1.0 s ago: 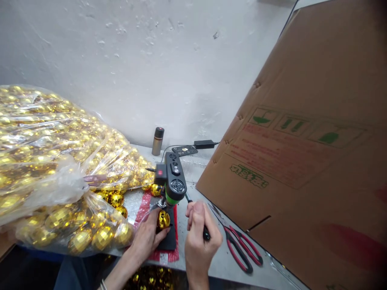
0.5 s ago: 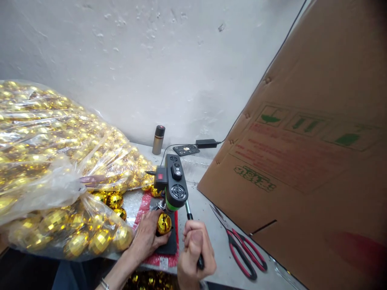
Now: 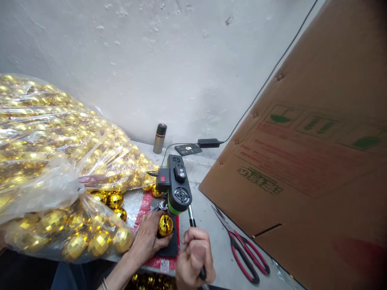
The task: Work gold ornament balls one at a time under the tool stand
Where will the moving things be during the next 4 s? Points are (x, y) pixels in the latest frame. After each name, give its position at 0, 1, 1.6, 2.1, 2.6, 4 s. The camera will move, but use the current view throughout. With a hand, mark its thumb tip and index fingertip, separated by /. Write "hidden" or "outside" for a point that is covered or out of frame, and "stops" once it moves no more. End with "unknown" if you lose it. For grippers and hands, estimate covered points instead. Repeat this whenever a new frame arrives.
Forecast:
gold faceted ornament ball: (165, 226) (166, 225) (167, 225) (165, 252) hidden hidden
gold faceted ornament ball: (120, 216) (120, 216) (120, 216) (120, 216) (125, 213) (163, 224)
black-handled drill press lever: (198, 255) (198, 254) (187, 251) (207, 249) (202, 248) (211, 244)
left hand: (165, 234)/(166, 215) (166, 233)/(167, 215) (168, 234)/(168, 217) (165, 265)/(163, 232) (128, 216)/(130, 209) (163, 233)/(165, 219)
right hand: (197, 244)/(183, 254) (197, 244)/(183, 255) (187, 248)/(173, 255) (206, 224)/(192, 241) (199, 231)/(187, 241) (208, 219)/(192, 240)

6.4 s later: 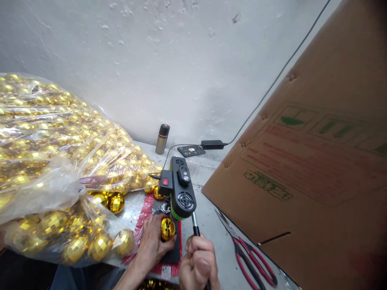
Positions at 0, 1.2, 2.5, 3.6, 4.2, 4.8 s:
gold faceted ornament ball: (116, 203) hidden (162, 222) (167, 228) stops
black-handled drill press lever: (202, 259) (207, 260) (216, 253) (203, 262) (202, 261) (200, 260)
left hand: (169, 236)/(167, 218) (120, 206)/(124, 199) (166, 224)/(160, 210) (166, 239)/(168, 220) stops
right hand: (199, 256)/(186, 266) (202, 238)/(191, 256) (209, 227)/(193, 244) (201, 253)/(188, 269) (200, 255)/(187, 267) (204, 256)/(185, 266)

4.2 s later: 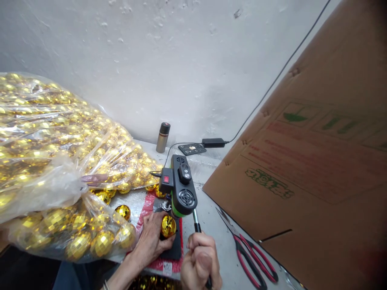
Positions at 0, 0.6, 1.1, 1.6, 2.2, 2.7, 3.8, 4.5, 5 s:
gold faceted ornament ball: (123, 214) (123, 214) (123, 214) (124, 212) (150, 213) hidden (168, 227) stops
black-handled drill press lever: (203, 258) (202, 256) (215, 254) (210, 255) (221, 249) (220, 250) (205, 259) (204, 258) (192, 255)
left hand: (167, 236)/(170, 218) (168, 236)/(170, 216) (169, 238)/(169, 217) (128, 211)/(128, 206) (160, 214)/(158, 202) unknown
right hand: (201, 251)/(188, 263) (205, 253)/(186, 262) (209, 237)/(197, 256) (205, 233)/(193, 249) (216, 220)/(202, 245) (213, 221)/(197, 241) (203, 251)/(189, 263) (204, 252)/(188, 263) (194, 253)/(179, 260)

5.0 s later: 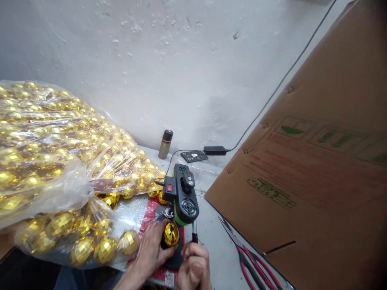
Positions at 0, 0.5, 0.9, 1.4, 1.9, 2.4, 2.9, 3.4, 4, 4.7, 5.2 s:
gold faceted ornament ball: (171, 234) (166, 263) hidden hidden hidden hidden hidden hidden hidden hidden hidden
gold faceted ornament ball: (129, 242) (129, 242) (129, 239) (139, 201) (145, 205) (162, 231) (169, 234) (165, 228) (165, 228) (170, 231) (169, 234)
black-handled drill press lever: (196, 263) (224, 255) (214, 264) (214, 266) (212, 266) (223, 258) (220, 262) (221, 262) (221, 262) (222, 262) (219, 268)
clear plastic bag of gold balls: (67, 168) (67, 168) (65, 168) (67, 169) (76, 167) stops
left hand: (170, 244)/(170, 222) (163, 268)/(164, 239) (130, 241)/(134, 221) (132, 225)/(136, 217) (145, 211)/(147, 198) (165, 235)/(158, 219) (169, 242)/(166, 223) (168, 235)/(166, 218) (169, 235)/(166, 217) (171, 239)/(168, 218) (170, 241)/(170, 222)
right hand: (198, 262)/(182, 269) (217, 229)/(203, 251) (209, 243)/(198, 264) (210, 244)/(197, 266) (207, 244)/(196, 260) (216, 229)/(204, 253) (212, 236)/(201, 259) (212, 234)/(204, 258) (211, 234)/(203, 257) (213, 235)/(202, 259) (210, 242)/(198, 263)

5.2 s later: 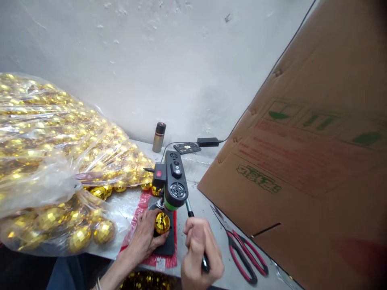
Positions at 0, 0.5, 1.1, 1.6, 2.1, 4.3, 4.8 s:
black-handled drill press lever: (201, 250) (193, 247) (192, 248) (192, 247) (186, 250) (199, 232) (199, 232)
clear plastic bag of gold balls: (60, 161) (60, 161) (60, 161) (60, 161) (60, 161) outside (70, 151)
left hand: (163, 230)/(163, 213) (163, 233)/(163, 214) (162, 233)/(163, 214) (162, 233)/(162, 215) (163, 231)/(163, 214) (67, 190)/(45, 185) unknown
right hand: (194, 227)/(182, 246) (192, 237)/(179, 255) (191, 241)/(179, 255) (193, 244)/(179, 257) (186, 244)/(171, 254) (98, 229)/(88, 226) (178, 238)/(175, 228)

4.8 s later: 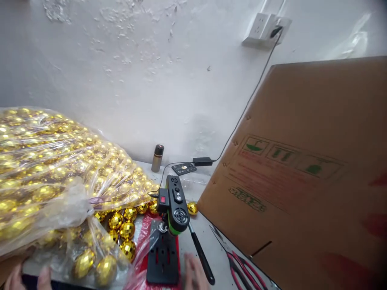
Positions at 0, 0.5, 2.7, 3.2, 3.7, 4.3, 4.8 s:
gold faceted ornament ball: (192, 208) (189, 210) (161, 247) (164, 248) stops
black-handled drill press lever: (204, 260) (204, 260) (204, 260) (204, 260) (196, 273) stops
right hand: (182, 264)/(178, 254) (187, 211)/(184, 203) unknown

